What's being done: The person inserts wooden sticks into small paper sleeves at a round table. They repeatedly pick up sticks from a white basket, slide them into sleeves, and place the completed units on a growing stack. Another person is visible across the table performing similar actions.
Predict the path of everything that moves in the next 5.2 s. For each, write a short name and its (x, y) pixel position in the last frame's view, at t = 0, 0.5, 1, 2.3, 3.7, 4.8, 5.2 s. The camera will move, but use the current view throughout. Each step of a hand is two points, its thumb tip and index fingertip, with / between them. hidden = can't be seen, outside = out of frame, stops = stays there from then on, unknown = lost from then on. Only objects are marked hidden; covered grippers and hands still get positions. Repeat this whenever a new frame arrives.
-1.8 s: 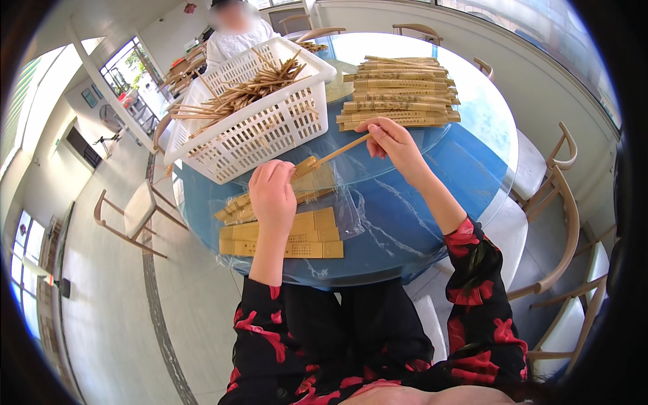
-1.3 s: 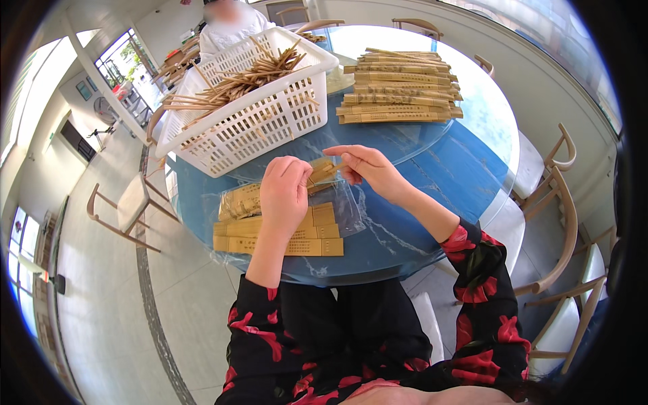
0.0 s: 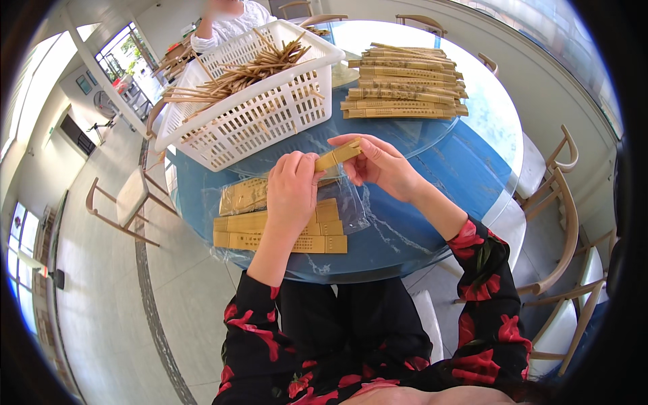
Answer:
printed tan paper sleeve: (312, 167) (319, 165) (290, 178) (408, 79) hidden hidden hidden
left hand: (321, 170)/(316, 158) (323, 171)/(319, 159) (324, 175)/(321, 165) (337, 177)/(346, 160) (222, 77)/(222, 79) (199, 103)/(199, 104) (152, 102)/(153, 105)
right hand: (362, 137)/(331, 144) (360, 145)/(335, 148) (358, 152)/(345, 159) (439, 92)/(422, 73) (327, 167)/(314, 159) (333, 166)/(324, 160) (331, 165)/(321, 160)

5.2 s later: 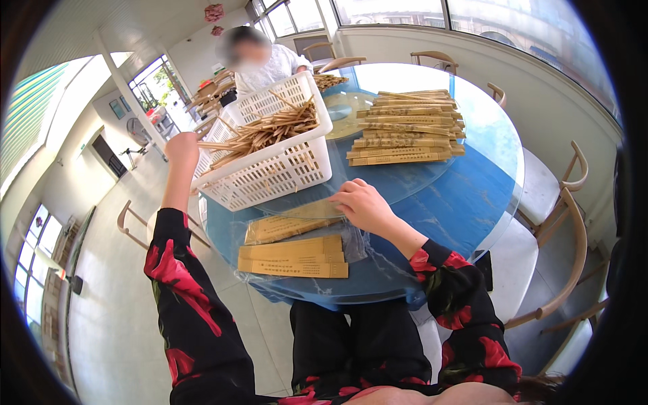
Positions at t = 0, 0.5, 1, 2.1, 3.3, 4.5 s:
wooden chopstick: (225, 146) (272, 148) (360, 186) (350, 199) (333, 233) (329, 229)
wooden chopstick: hidden hidden hidden (240, 111) (303, 239) (303, 239)
left hand: (187, 143)/(188, 146) (254, 202)/(253, 206) (288, 185)/(287, 183) (201, 113)/(201, 115) (308, 278)/(300, 265) (311, 289)/(307, 278)
right hand: (339, 206)/(331, 201) (329, 199)/(320, 195) (350, 177)/(330, 195) (334, 194)/(318, 213) (338, 237)/(333, 232) (338, 233)/(333, 228)

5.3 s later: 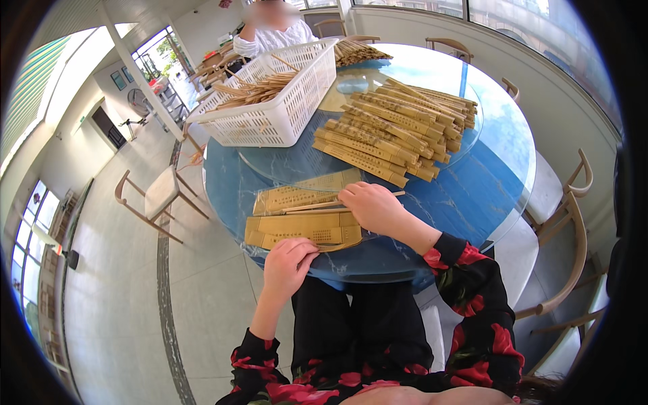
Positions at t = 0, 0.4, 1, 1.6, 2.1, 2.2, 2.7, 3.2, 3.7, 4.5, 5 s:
wooden chopstick: (342, 202) (346, 200) (347, 201) (357, 177) (349, 175) (353, 175) (353, 175) (358, 171) (383, 138) (358, 189) (367, 181)
printed tan paper sleeve: (306, 246) (308, 250) (301, 246) (308, 202) (308, 202) (308, 201) (307, 202) (312, 204) (314, 187) (297, 201) (300, 194)
left hand: (314, 255)/(312, 249) (321, 259)/(315, 247) (315, 253)/(311, 245) (305, 205)/(307, 194) (307, 209)/(312, 197) (307, 209)/(311, 197) (307, 210)/(312, 196) (312, 205)/(312, 201) (280, 192)/(281, 186) (300, 192)/(302, 205) (312, 193)/(313, 190)
right hand: (353, 206)/(347, 201) (353, 204)/(348, 198) (352, 205)/(347, 200) (358, 181)/(366, 177) (351, 189)/(355, 190) (353, 188)/(355, 189) (355, 188)/(352, 188) (358, 183)/(361, 179) (377, 151)/(373, 150) (346, 193)/(347, 207) (359, 191)/(359, 195)

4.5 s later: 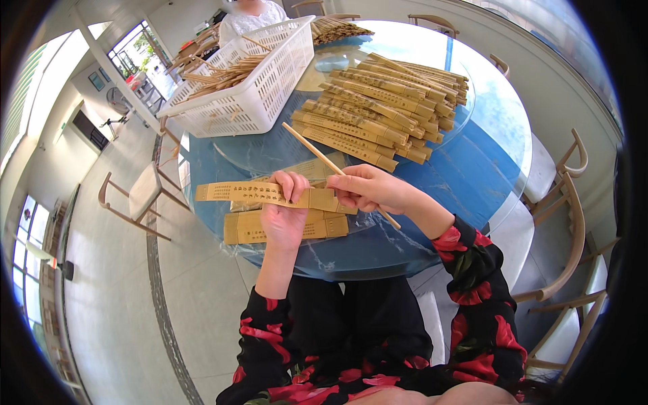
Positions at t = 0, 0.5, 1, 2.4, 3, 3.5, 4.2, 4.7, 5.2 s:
wooden chopstick: (342, 175) (352, 165) (349, 170) (344, 174) (355, 158) (352, 162) (349, 167) (349, 169) (348, 155)
printed tan paper sleeve: (275, 193) (279, 184) (268, 178) (294, 184) (295, 166) (296, 178) (292, 189) stops
left hand: (278, 183)/(282, 197) (291, 183)/(292, 180) (275, 176)/(272, 176) (325, 185)/(320, 182) (348, 206)/(342, 207) (333, 186)/(338, 162) (337, 191)/(339, 170) (337, 191)/(337, 171) (329, 183)/(326, 166)
right hand: (329, 181)/(331, 196) (343, 176)/(344, 181) (349, 183)/(331, 180) (336, 189)/(335, 189) (348, 169)/(346, 167) (344, 175)/(349, 177) (345, 180)/(348, 180) (343, 178)/(346, 181) (346, 161)/(348, 169)

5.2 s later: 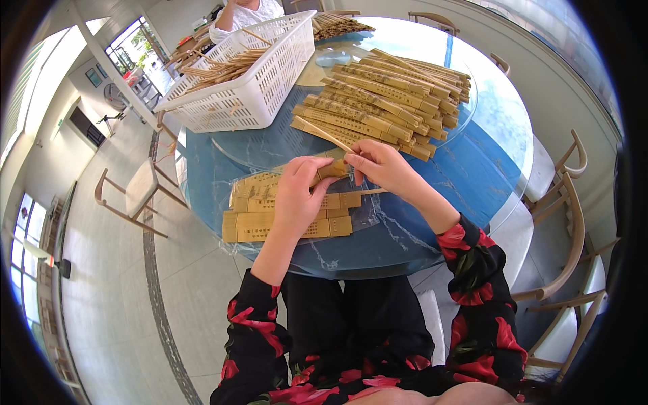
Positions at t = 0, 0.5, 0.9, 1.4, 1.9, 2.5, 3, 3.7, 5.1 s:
wooden chopstick: (350, 151) (385, 132) (390, 143) (383, 155) (380, 159) (363, 173) (351, 149) (327, 164) hidden
printed tan paper sleeve: (292, 185) (283, 184) (281, 183) (284, 185) (281, 185) (282, 183) (267, 183) (272, 185) (280, 191)
left hand: (331, 179)/(328, 162) (322, 172)/(316, 157) (321, 172)/(315, 157) (329, 178)/(325, 162) (317, 169)/(317, 162) (328, 177)/(329, 172) (299, 162)/(298, 162) (303, 163)/(303, 162) (322, 173)/(323, 172)
right hand: (349, 157)/(350, 165) (390, 134)/(385, 129) (391, 145)/(386, 139) (381, 155)/(378, 152) (373, 159)/(374, 158) (352, 177)/(351, 170) (384, 136)/(386, 136) (370, 139)/(360, 147) (347, 175)/(348, 173)

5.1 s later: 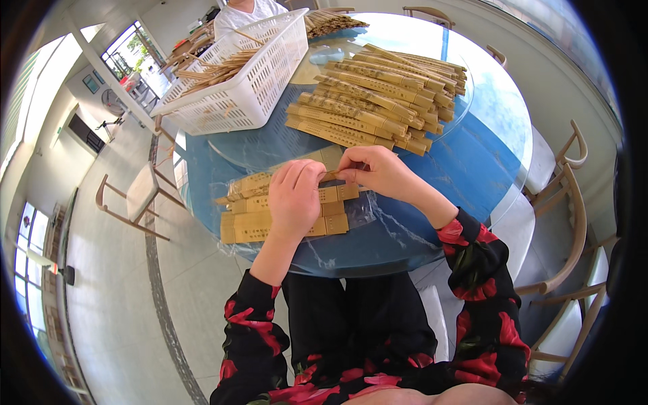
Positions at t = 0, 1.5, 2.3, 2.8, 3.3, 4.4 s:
wooden chopstick: (362, 188) (356, 99) (359, 135) (370, 139) (363, 150) hidden
printed tan paper sleeve: (275, 190) (265, 192) (264, 192) (262, 193) (264, 190) (272, 184)
left hand: (317, 171)/(318, 169) (296, 161)/(296, 161) (295, 160)/(294, 159) (294, 159)/(294, 160) (302, 170)/(307, 164) (314, 179)/(320, 166)
right hand: (342, 172)/(344, 170) (378, 122)/(363, 105) (367, 137)/(358, 130) (373, 139)/(363, 137) (365, 153)/(359, 150) (328, 181)/(317, 150)

